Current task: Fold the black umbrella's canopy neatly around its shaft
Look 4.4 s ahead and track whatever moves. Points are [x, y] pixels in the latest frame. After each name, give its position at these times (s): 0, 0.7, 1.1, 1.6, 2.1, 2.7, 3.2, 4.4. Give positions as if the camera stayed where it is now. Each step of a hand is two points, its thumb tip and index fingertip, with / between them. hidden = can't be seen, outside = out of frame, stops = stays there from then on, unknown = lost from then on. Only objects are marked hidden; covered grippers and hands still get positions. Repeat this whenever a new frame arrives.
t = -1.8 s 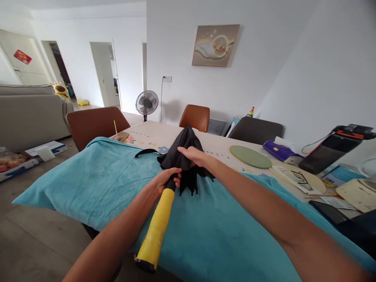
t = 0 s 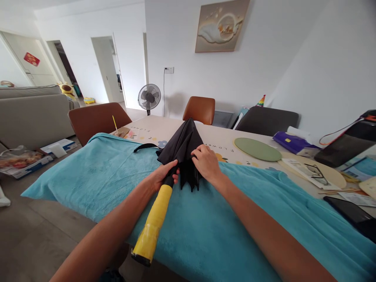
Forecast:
black umbrella with yellow handle: [179, 153] [178, 152] [177, 153] [178, 153] [179, 153] [172, 151] [175, 152] [172, 150]
left hand: [179, 161]/[179, 167] [173, 157]/[178, 164] [173, 157]/[177, 163] [174, 157]/[178, 164] [179, 170]/[177, 169] [174, 162]/[173, 161] [178, 163]/[178, 166] [173, 159]/[174, 159]
right hand: [195, 155]/[192, 155] [206, 143]/[203, 141] [182, 159]/[177, 158] [178, 164]/[172, 162] [182, 163]/[176, 161] [197, 148]/[193, 143] [184, 160]/[173, 158] [203, 141]/[196, 134]

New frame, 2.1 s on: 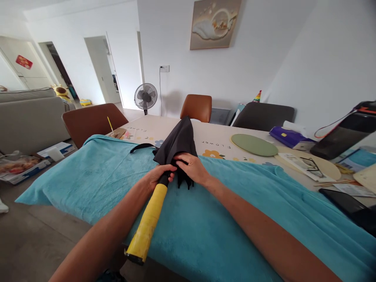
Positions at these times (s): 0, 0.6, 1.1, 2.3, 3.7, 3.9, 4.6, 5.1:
black umbrella with yellow handle: [175, 152] [168, 150] [171, 151] [167, 149] [170, 152] [171, 151] [171, 150] [166, 147]
left hand: [176, 169]/[174, 168] [170, 161]/[169, 160] [174, 161]/[174, 165] [169, 158]/[170, 158] [178, 166]/[178, 165] [177, 168]/[177, 166] [178, 167]/[175, 166] [165, 158]/[168, 156]
right hand: [178, 161]/[172, 160] [193, 146]/[188, 141] [180, 159]/[168, 158] [197, 139]/[189, 132] [178, 165]/[172, 165] [181, 162]/[174, 160] [198, 146]/[194, 146] [188, 143]/[185, 137]

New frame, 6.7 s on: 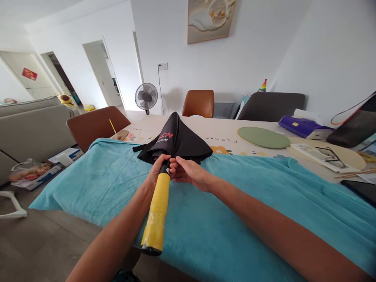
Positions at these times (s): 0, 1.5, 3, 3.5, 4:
black umbrella with yellow handle: [169, 146] [186, 154] [177, 147] stops
left hand: [172, 157]/[171, 160] [195, 173]/[194, 176] [175, 164]/[171, 164] [175, 162]/[172, 163] [174, 162]/[176, 163]
right hand: [177, 156]/[172, 165] [179, 158]/[187, 171] unknown

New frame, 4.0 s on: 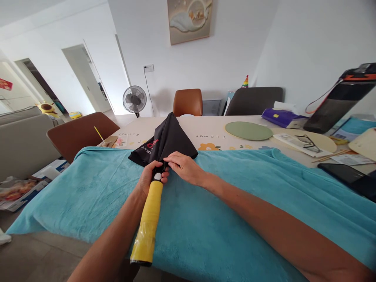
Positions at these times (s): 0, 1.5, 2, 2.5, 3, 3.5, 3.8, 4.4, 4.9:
black umbrella with yellow handle: [164, 149] [165, 149] [162, 148] [176, 149] [187, 154] [179, 168] [174, 169] [161, 174] [161, 172]
left hand: [163, 164]/[165, 165] [167, 165]/[167, 166] [158, 161]/[153, 163] [176, 162]/[173, 162] [185, 180]/[195, 182] [191, 202]/[187, 206] [187, 198]/[180, 201] [174, 197]/[171, 200] [173, 197]/[170, 205]
right hand: [170, 162]/[162, 161] [175, 169]/[166, 173] [171, 162]/[169, 167] [183, 148]/[182, 162] [178, 158]/[180, 160] [166, 176]/[167, 174] [166, 172]/[165, 175] [198, 157]/[196, 156] [186, 156]/[187, 155]

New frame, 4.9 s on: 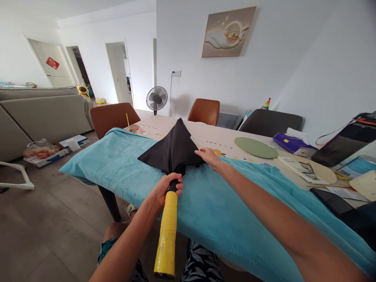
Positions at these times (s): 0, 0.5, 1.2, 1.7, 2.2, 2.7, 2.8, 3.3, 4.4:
black umbrella with yellow handle: [175, 157] [181, 159] stops
right hand: [196, 151]/[197, 151] [204, 140]/[204, 141] [198, 120]/[196, 123] [165, 109]/[167, 113] [201, 151]/[205, 154] [200, 146]/[201, 148] [200, 137]/[199, 137] [176, 125]/[176, 129] [191, 152]/[189, 153]

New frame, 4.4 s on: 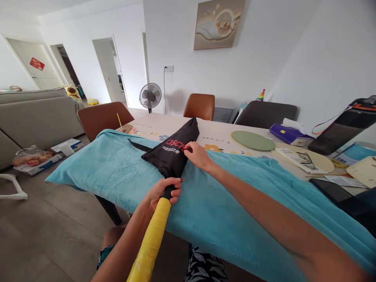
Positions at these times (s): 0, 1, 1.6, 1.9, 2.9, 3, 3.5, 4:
black umbrella with yellow handle: [177, 158] [177, 160] [176, 159] [177, 158] [184, 157] [185, 158] [187, 162] [186, 161]
left hand: [180, 180]/[182, 180] [183, 181]/[181, 181] [181, 180]/[181, 181] [181, 180]/[179, 185] [182, 174]/[180, 177] [190, 175]/[189, 177] [194, 180]/[195, 186] [197, 184]/[194, 183]
right hand: [186, 150]/[185, 151] [169, 141]/[176, 144] [184, 126]/[188, 131] [205, 138]/[209, 146] [182, 153]/[178, 169] [184, 152]/[179, 162] [180, 160]/[181, 161] [179, 157]/[181, 162]

